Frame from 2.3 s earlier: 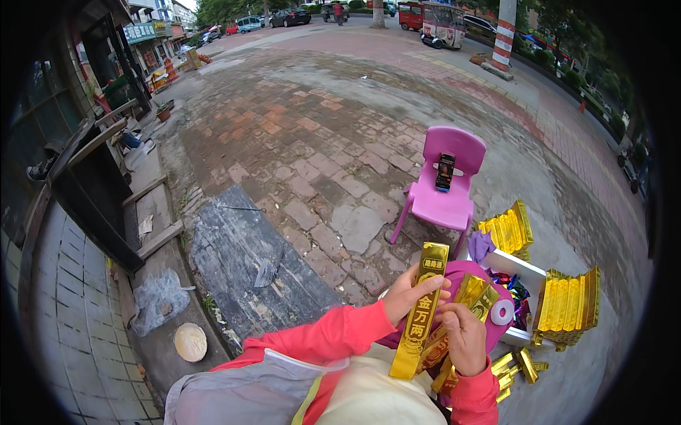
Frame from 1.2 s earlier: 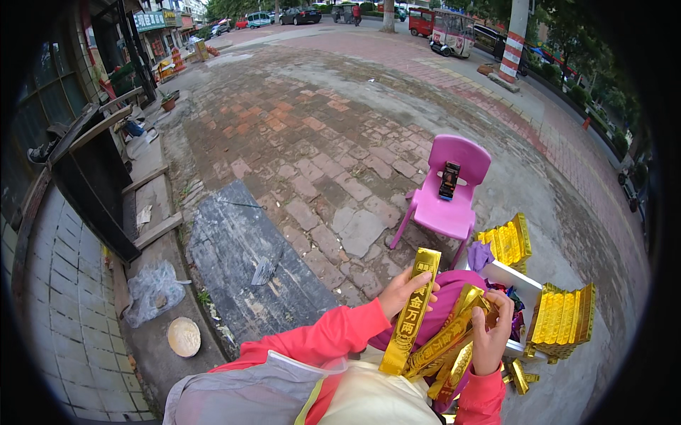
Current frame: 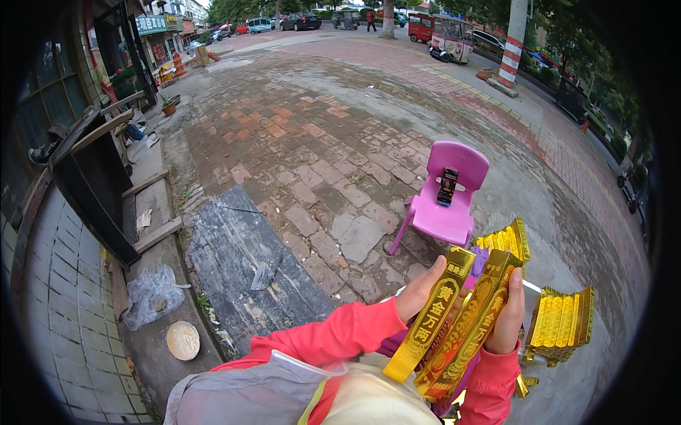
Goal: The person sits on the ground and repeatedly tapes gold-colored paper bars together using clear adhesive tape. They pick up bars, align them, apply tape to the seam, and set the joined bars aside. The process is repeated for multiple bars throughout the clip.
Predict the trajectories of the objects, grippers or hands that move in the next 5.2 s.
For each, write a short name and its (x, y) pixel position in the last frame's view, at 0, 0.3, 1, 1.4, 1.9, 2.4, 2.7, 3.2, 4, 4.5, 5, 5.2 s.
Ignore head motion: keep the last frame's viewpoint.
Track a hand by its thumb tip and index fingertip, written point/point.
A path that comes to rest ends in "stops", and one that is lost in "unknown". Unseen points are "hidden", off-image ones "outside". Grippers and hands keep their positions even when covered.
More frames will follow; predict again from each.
gold paper bar: (431, 316) (439, 322) (440, 326) (429, 316) (428, 312) (429, 313) (425, 310) (420, 313) (418, 343) (447, 321) (452, 327) (454, 327)
gold paper bar: (471, 324) (472, 325) (474, 326) (467, 322) (467, 324) (482, 319) (483, 320) (466, 325) (442, 347) (466, 331) (469, 337) (470, 338)
left hand: (437, 255)/(466, 286) (449, 262)/(480, 277) (455, 266)/(481, 281) (445, 259)/(463, 276) (454, 278)/(460, 268) (439, 268)/(459, 272) (435, 265)/(454, 273) (431, 262)/(451, 272) (457, 332)/(466, 296) (457, 343)/(467, 274) (460, 351)/(475, 281) (461, 351)/(474, 283)
right hand: (516, 273)/(494, 260) (524, 269)/(497, 261) (525, 275)/(499, 262) (512, 272)/(485, 265) (511, 270)/(486, 268) (510, 273)/(483, 262) (509, 271)/(481, 262) (496, 268)/(473, 263) (463, 306)/(477, 282) (500, 285)/(502, 270) (510, 286)/(509, 271) (504, 289)/(506, 274)

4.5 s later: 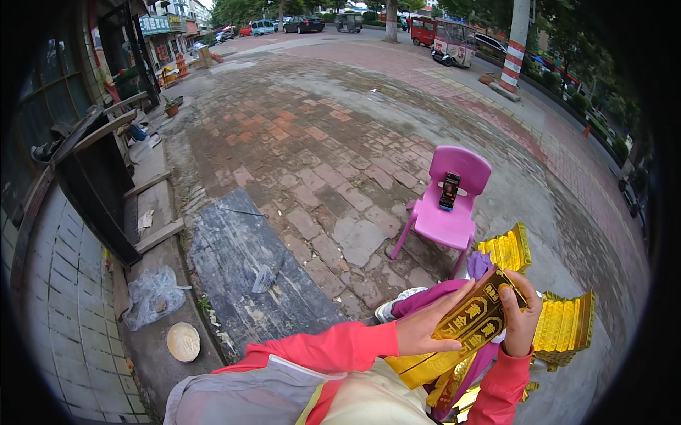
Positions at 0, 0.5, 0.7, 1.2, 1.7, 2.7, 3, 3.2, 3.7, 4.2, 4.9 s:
gold paper bar: (449, 325) (453, 331) (455, 332) (456, 336) (444, 314) (419, 287) (422, 288) (422, 287) (420, 285) (419, 278) (411, 279)
gold paper bar: (468, 336) (471, 342) (472, 342) (472, 346) (457, 331) (436, 295) (441, 298) (442, 294) (442, 295) (446, 286) (436, 281)
left hand: (458, 347)/(469, 279) (461, 355)/(476, 286) (462, 356)/(476, 288) (460, 356)/(477, 291) (442, 342)/(448, 273) (424, 313)/(416, 248) (429, 316)/(421, 250) (431, 313)/(419, 247) (432, 308)/(413, 241) (435, 299)/(408, 232) (423, 233)/(431, 215)
right hand: (502, 290)/(504, 275) (511, 291)/(510, 276) (506, 294)/(508, 279) (505, 284)/(508, 281) (488, 262)/(488, 259) (454, 244)/(457, 237) (459, 238)/(463, 236) (450, 239)/(459, 234) (511, 204)/(517, 198) (472, 274)/(476, 249) (406, 324)/(443, 292)

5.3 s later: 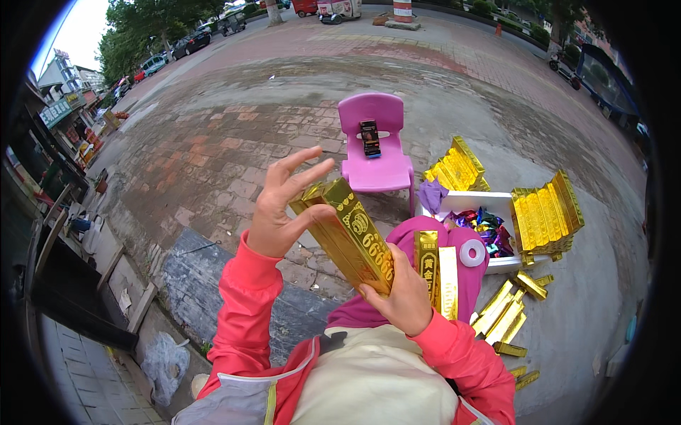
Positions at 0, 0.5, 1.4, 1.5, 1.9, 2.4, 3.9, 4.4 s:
gold paper bar: (336, 242) (351, 249) (352, 252) (350, 253) (343, 254) (341, 261) (375, 288) (398, 311)
gold paper bar: (360, 237) (380, 237) (383, 243) (380, 246) (373, 245) (366, 247) (391, 283) (415, 306)
left hand: (331, 208)/(333, 183) (224, 144)/(215, 150) (327, 178)/(329, 176) (325, 182)/(330, 180) (333, 200)/(328, 180) (315, 203)/(315, 192) (390, 249)/(378, 206) (421, 276)/(415, 230)
right hand: (364, 289)/(387, 244) (381, 286)/(390, 243) (375, 293)/(387, 250) (374, 295)/(387, 252) (366, 297)/(381, 251) (371, 300)/(387, 252) (428, 334)/(434, 313) (437, 252)/(439, 250)

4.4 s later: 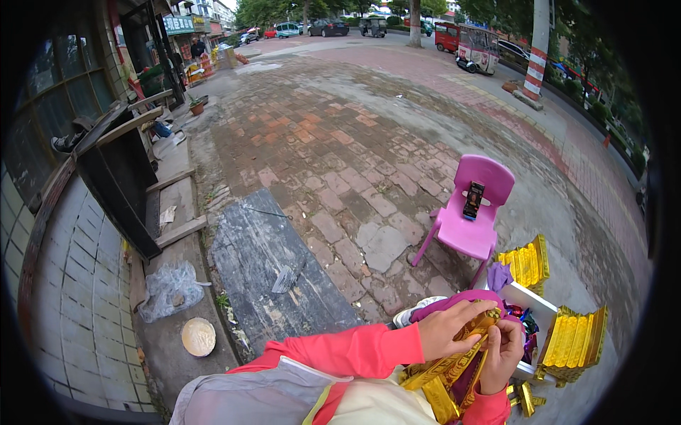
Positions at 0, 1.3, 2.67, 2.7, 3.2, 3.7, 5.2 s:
gold paper bar: (439, 362) (443, 359) (436, 335) (435, 337) (433, 322) (446, 324) (452, 289)
gold paper bar: (455, 364) (459, 362) (457, 348) (455, 350) (456, 330) (470, 329) (469, 291)
left hand: (476, 341)/(493, 301) (471, 342)/(485, 300) (465, 302)/(466, 264) (467, 307)/(468, 268) (464, 288)/(460, 252) (486, 288)/(492, 261) (474, 296)/(442, 237)
right hand: (495, 328)/(497, 327) (496, 323)/(499, 318) (467, 324)/(494, 295) (465, 327)/(494, 298) (447, 334)/(481, 297) (446, 347)/(480, 313) (499, 362)/(529, 343)

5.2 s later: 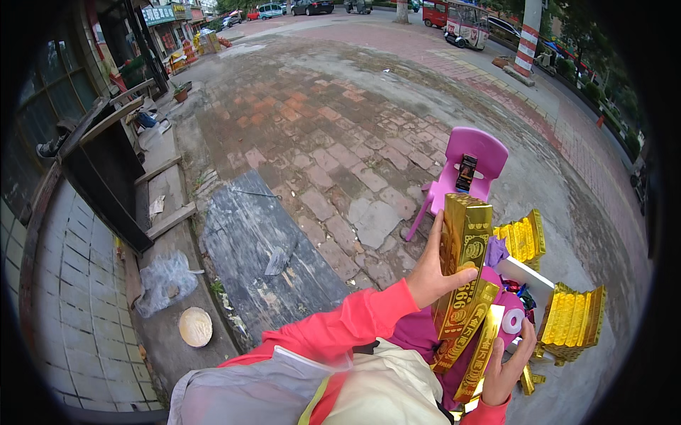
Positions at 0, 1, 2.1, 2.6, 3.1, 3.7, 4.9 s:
gold paper bar: (449, 266) (419, 289) (413, 282) (407, 247) (384, 232) (385, 232) (395, 265)
gold paper bar: (466, 268) (440, 294) (437, 291) (421, 255) (402, 243) (403, 243) (414, 273)
left hand: (472, 273)/(436, 212) (421, 274)/(438, 270) (409, 262)/(434, 264) (425, 261)/(407, 206) (407, 249)/(375, 195) (406, 251)/(378, 195) (402, 254)/(413, 245)
right hand: (499, 341)/(529, 321) (523, 319)/(533, 313) (495, 335)/(504, 325) (481, 338)/(487, 329) (433, 358)/(430, 338) (487, 314)/(482, 301) (506, 322)/(511, 314)

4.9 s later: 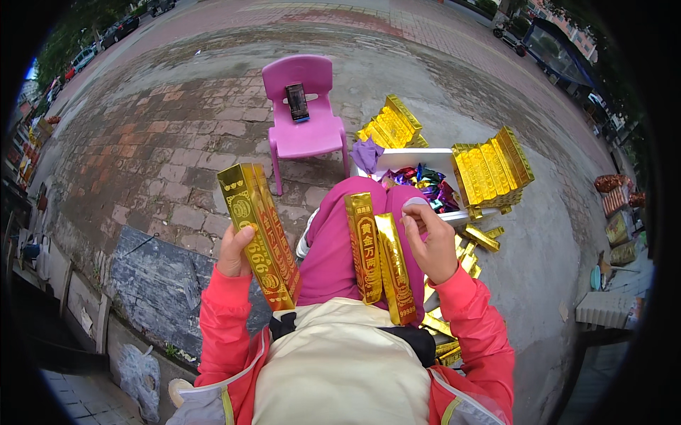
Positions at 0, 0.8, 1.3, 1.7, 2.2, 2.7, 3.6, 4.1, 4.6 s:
gold paper bar: (253, 239) (276, 249) (288, 262) (286, 263) (295, 270) (303, 251) (318, 216) (366, 212) (370, 232)
gold paper bar: (277, 234) (304, 243) (309, 282) (308, 287) (314, 287) (328, 263) (352, 220) (399, 216) (400, 237)
gold paper bar: (364, 248) (344, 242) (335, 268) (330, 271) (308, 260) (326, 257) (313, 260) (360, 254) (364, 271)
gold paper bar: (395, 269) (395, 269) (395, 269) (392, 269) (339, 265) (354, 257) (349, 264) (396, 258) (398, 275)
left hand: (249, 227)/(260, 208) (260, 233)/(293, 220) (271, 236)/(317, 223) (269, 241)/(311, 227) (288, 234)/(335, 232) (326, 249)/(329, 221) (334, 302)/(332, 252) (372, 293)/(362, 228) (371, 305)/(359, 240)
right hand: (407, 221)/(407, 211) (346, 199)/(366, 167) (338, 211)/(358, 184) (387, 277)/(410, 243) (345, 285)/(360, 248) (349, 268)/(374, 227) (331, 307)/(364, 237) (364, 294)/(389, 230) (372, 312)/(384, 254)

